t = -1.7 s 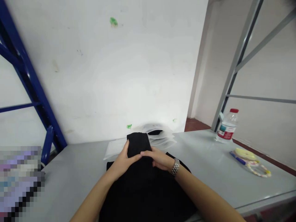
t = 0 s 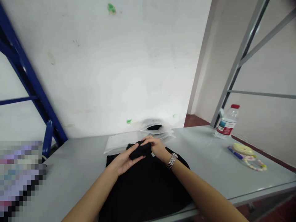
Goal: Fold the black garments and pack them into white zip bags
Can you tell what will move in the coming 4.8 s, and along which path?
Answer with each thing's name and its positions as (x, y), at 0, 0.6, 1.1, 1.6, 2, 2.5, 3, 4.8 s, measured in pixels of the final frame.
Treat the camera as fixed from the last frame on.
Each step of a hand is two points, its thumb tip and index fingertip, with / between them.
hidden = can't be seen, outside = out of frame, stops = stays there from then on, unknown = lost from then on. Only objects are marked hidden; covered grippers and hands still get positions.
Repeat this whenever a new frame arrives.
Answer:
black garment: (140, 150) (142, 143) (151, 140) (142, 147) (144, 151) (146, 146) (145, 144) (157, 123)
white zip bag: (119, 142) (119, 142) (124, 141) (126, 149) (129, 139) (132, 140) (137, 136) (150, 125)
left hand: (137, 144)/(141, 144) (139, 147)/(139, 140) (120, 143)/(121, 146) (130, 141)/(131, 144) (138, 147)/(139, 150) (143, 150)/(142, 155) (144, 150)/(144, 157) (122, 141)/(120, 140)
right hand: (148, 147)/(142, 145) (145, 141)/(142, 138) (153, 136)/(151, 136) (143, 142)/(139, 142) (142, 143)/(139, 144) (142, 150)/(140, 144) (143, 143)/(141, 138) (153, 119)/(153, 119)

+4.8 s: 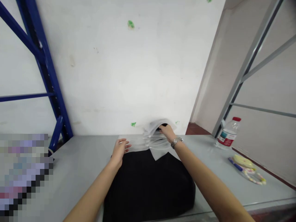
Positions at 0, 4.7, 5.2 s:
black garment: (148, 184) (148, 184) (151, 197)

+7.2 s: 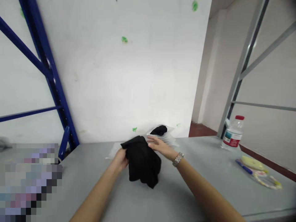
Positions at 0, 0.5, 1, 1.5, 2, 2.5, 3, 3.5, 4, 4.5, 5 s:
black garment: (142, 160) (141, 170) (148, 161) (148, 153) (153, 145) (149, 154) (140, 164) (136, 171) (147, 168) (142, 159) (148, 167)
white zip bag: (115, 150) (115, 150) (115, 150) (122, 149) (133, 152) (132, 168) (123, 170) (124, 162) (133, 158) (136, 157) (136, 166)
right hand: (150, 146)/(147, 140) (142, 172)/(136, 163) unknown

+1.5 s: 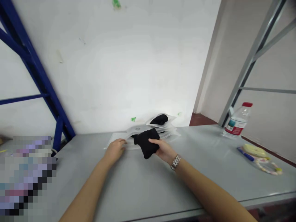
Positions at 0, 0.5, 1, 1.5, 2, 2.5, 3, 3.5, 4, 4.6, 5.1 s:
black garment: (148, 142) (151, 135) (147, 143) (139, 153) (136, 159) (146, 155) (140, 148) (147, 156) (143, 143) (142, 148) (142, 147)
white zip bag: (119, 139) (131, 142) (129, 161) (117, 164) (121, 155) (131, 150) (133, 148) (133, 159) (141, 143) (144, 149) (146, 147)
left hand: (124, 148)/(128, 144) (122, 145)/(124, 148) (134, 154)/(134, 157) (131, 145)/(128, 149) (127, 140)/(123, 146) (141, 148)/(144, 150) (149, 154)/(154, 153) (140, 147)/(142, 150) (151, 156)/(151, 155) (141, 143)/(140, 140) (141, 143)/(140, 140)
right hand: (149, 140)/(148, 137) (158, 131)/(155, 131) (154, 135)/(150, 132) (145, 150)/(141, 142) (141, 152)/(138, 154) (143, 147)/(144, 146) (145, 149)/(145, 150) (146, 153)/(148, 153) (147, 142)/(144, 137) (150, 137)/(147, 131) (154, 136)/(156, 139)

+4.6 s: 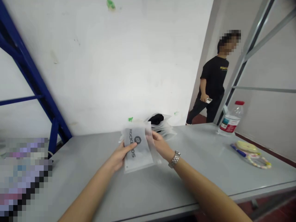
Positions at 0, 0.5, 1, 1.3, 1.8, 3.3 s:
black garment: (138, 148) (139, 146) (134, 155) (125, 148) (127, 129) hidden
white zip bag: (138, 148) (139, 146) (133, 156) (124, 149) (127, 128) (123, 133)
left hand: (137, 143)/(137, 139) (137, 143)/(136, 140) (136, 148)/(135, 144) (115, 137)/(110, 131) (120, 135)/(115, 131) (118, 137)/(111, 131)
right hand: (146, 137)/(143, 131) (150, 135)/(152, 139) (145, 145)/(145, 147) (136, 137)/(134, 142) (135, 129)/(129, 129) (151, 132)/(152, 137)

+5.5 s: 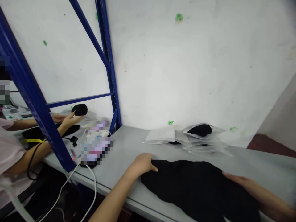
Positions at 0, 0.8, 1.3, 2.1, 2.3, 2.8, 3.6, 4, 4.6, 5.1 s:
white zip bag: (161, 135) (161, 135) (161, 135) (159, 133) (157, 133) (167, 135) (167, 135) (167, 135) (167, 135) hidden
black garment: (197, 188) (202, 193) (191, 187) stops
black garment: hidden hidden hidden (172, 137) (170, 136) (202, 137) (198, 158) (194, 158) (189, 176) (185, 156)
left hand: (158, 172)/(153, 165) (175, 187)/(173, 170) (184, 184)/(178, 163) (168, 135)/(169, 131) (164, 134)/(168, 131) (191, 136)/(192, 134) (199, 149)/(196, 145) (172, 145)/(169, 142) (154, 180)/(162, 175) (172, 130)/(168, 132)

